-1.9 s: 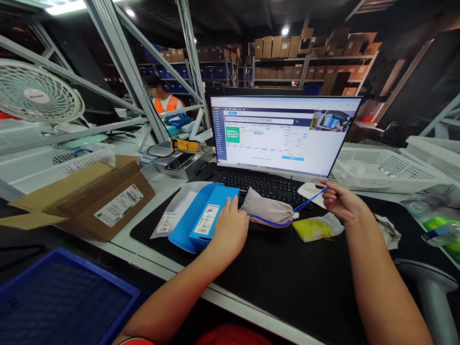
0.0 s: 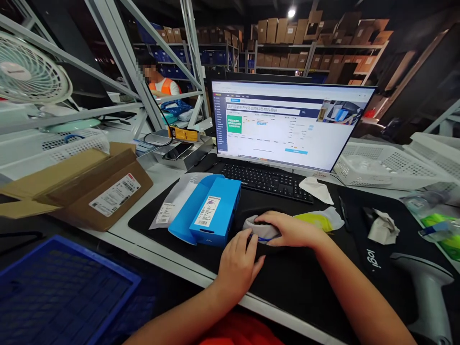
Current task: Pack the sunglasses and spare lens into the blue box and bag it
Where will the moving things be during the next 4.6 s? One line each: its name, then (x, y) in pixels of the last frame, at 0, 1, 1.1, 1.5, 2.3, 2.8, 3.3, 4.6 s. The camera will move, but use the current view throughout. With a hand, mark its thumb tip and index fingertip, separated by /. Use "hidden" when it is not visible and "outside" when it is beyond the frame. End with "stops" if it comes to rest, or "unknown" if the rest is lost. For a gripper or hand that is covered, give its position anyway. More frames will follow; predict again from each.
gray drawstring pouch: (260, 229) (259, 223) (267, 221) (273, 217) (245, 220) (276, 217) hidden hidden
black sunglasses case: (253, 240) (258, 237) (269, 234) (275, 229) (244, 226) (278, 210) hidden hidden
yellow spare lens: (313, 221) (313, 221) (313, 221) (306, 221) (308, 218) (318, 191) (291, 204) (306, 192)
translucent white lens sleeve: (328, 219) (328, 219) (323, 222) (314, 226) (325, 230) (308, 224) stops
light gray cleaning cloth: (383, 228) (383, 228) (383, 228) (383, 228) (383, 228) (383, 228) (383, 228) (356, 213)
left hand: (260, 251)/(257, 236) (256, 241)/(252, 231) (256, 239)/(254, 228) (257, 234)/(263, 222) (275, 238)/(280, 220) (286, 217)/(286, 193) (287, 207)/(291, 200) (284, 195)/(294, 180)
right hand: (268, 245)/(253, 224) (271, 227)/(259, 216) (302, 229)/(290, 208) (325, 232)/(317, 215) (323, 221)/(319, 215) (332, 197)/(328, 191) (296, 205)/(291, 202) (361, 175)/(359, 191)

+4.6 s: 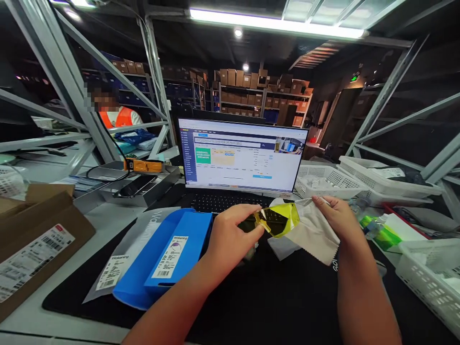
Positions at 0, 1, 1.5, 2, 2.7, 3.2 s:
yellow spare lens: (273, 219) (264, 214) (278, 214) (283, 215) (289, 214) (278, 216)
light gray cleaning cloth: (315, 230) (274, 208) (279, 210) (278, 211) (269, 227) (281, 222)
left hand: (256, 224)/(262, 208) (266, 222)/(267, 209) (265, 224)/(267, 210) (263, 226)/(266, 211) (252, 218)/(256, 204) (259, 222)/(267, 210)
right hand: (311, 196)/(314, 209) (283, 209)/(293, 220) (286, 208)/(298, 225) (289, 205)/(298, 224) (261, 228)/(276, 252) (293, 203)/(299, 221)

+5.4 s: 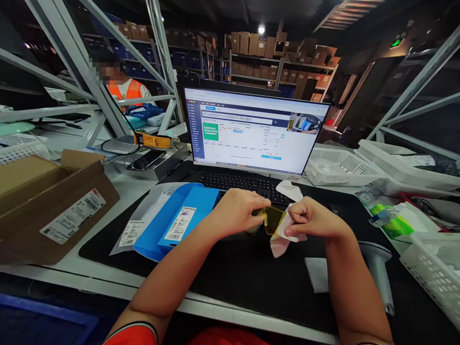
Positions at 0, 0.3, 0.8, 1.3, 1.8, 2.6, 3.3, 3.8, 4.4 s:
yellow spare lens: (271, 218) (265, 215) (267, 209) (265, 216) (268, 215) (272, 192) (263, 178) (281, 186) (274, 193)
light gray cleaning cloth: (285, 234) (271, 222) (312, 193) (282, 215) (283, 235) (287, 219) (286, 208) (281, 198) (269, 206)
left hand: (264, 214)/(269, 213) (264, 211)/(269, 208) (256, 200)/(267, 193) (260, 204)/(268, 201) (266, 208)/(271, 204) (258, 194)/(259, 173) (266, 201)/(261, 200) (273, 210)/(276, 205) (270, 207)/(269, 207)
right hand: (282, 236)/(304, 223) (270, 226)/(294, 219) (316, 194)/(342, 204) (280, 215)/(300, 220) (272, 223)/(296, 224) (287, 209)/(310, 214) (289, 194)/(306, 208) (279, 200)/(297, 216) (269, 209)/(286, 233)

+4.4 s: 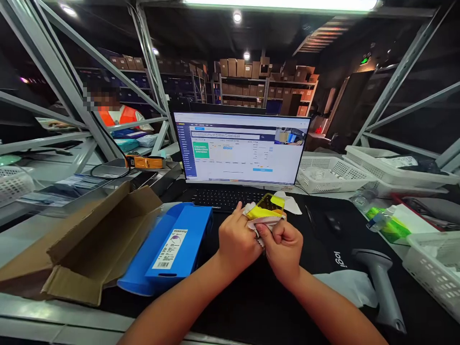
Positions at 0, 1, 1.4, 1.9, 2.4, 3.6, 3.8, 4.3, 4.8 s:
yellow spare lens: (264, 208) (271, 225) (272, 227) (274, 230) (269, 201) (257, 198) (257, 198) (259, 196) (265, 199)
light gray cleaning cloth: (260, 222) (288, 214) (274, 257) (290, 231) (266, 221) (290, 214) (287, 196) (272, 231) (268, 232)
left hand: (261, 223)/(261, 224) (264, 239)/(264, 236) (257, 261)/(265, 251) (265, 244)/(263, 241) (258, 220)/(258, 221) (260, 219)/(259, 215) (262, 220)/(260, 215) (262, 222)/(258, 214) (259, 221)/(261, 222)
right hand: (259, 226)/(280, 250) (286, 211)/(313, 216) (263, 251)/(286, 249) (287, 215)/(314, 219) (260, 220)/(278, 239) (291, 199)/(299, 181) (299, 195)/(303, 193) (273, 223)/(281, 219) (263, 217)/(280, 225)

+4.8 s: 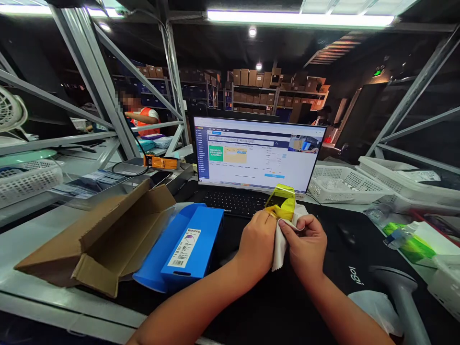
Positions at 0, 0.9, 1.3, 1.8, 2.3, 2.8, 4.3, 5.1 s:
yellow spare lens: (280, 204) (291, 227) (289, 224) (290, 240) (276, 257) (282, 239) (278, 205) (295, 230)
light gray cleaning cloth: (283, 238) (297, 209) (291, 212) (349, 216) (289, 260) (301, 248) (278, 222) (316, 220)
left hand: (273, 225)/(275, 227) (287, 238)/(285, 238) (284, 234)/(288, 228) (267, 247)/(280, 248) (271, 247)/(279, 247) (264, 247)/(271, 242) (274, 233)/(272, 229) (284, 247)/(290, 240)
right hand: (279, 222)/(296, 232) (307, 203)/(320, 223) (303, 207)/(319, 225) (379, 214)/(390, 228) (278, 249)/(301, 248) (293, 242)/(319, 234) (279, 215)/(299, 231) (319, 218)/(324, 207)

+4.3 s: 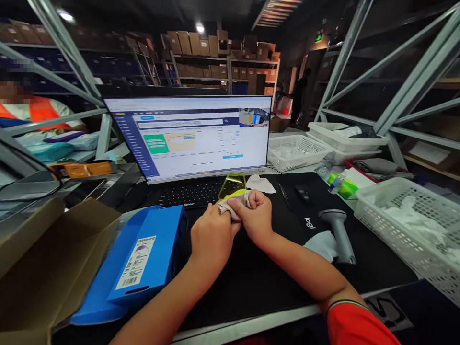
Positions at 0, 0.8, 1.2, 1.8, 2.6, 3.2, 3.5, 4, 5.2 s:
yellow spare lens: (232, 188) (253, 206) (245, 209) (269, 172) (266, 175) (243, 217) (241, 234) (244, 218) (239, 215)
translucent white lens sleeve: (321, 245) (321, 245) (321, 245) (321, 245) (236, 221) (187, 235) (183, 236) (179, 239) (177, 237)
light gray cleaning cloth: (234, 205) (277, 190) stops
left hand: (235, 215)/(232, 213) (245, 225)/(250, 217) (232, 223)/(238, 213) (272, 247)/(276, 233) (212, 232)/(206, 220) (193, 252)/(196, 241) (202, 241)/(202, 246) (216, 239)/(217, 243) (211, 241)/(216, 240)
right hand: (231, 199)/(255, 207) (279, 187)/(282, 177) (267, 214)/(242, 186) (279, 189)/(275, 159) (273, 192)/(271, 161) (256, 226)/(243, 199) (261, 247)/(242, 218) (257, 232)/(246, 208) (254, 228)/(247, 210)

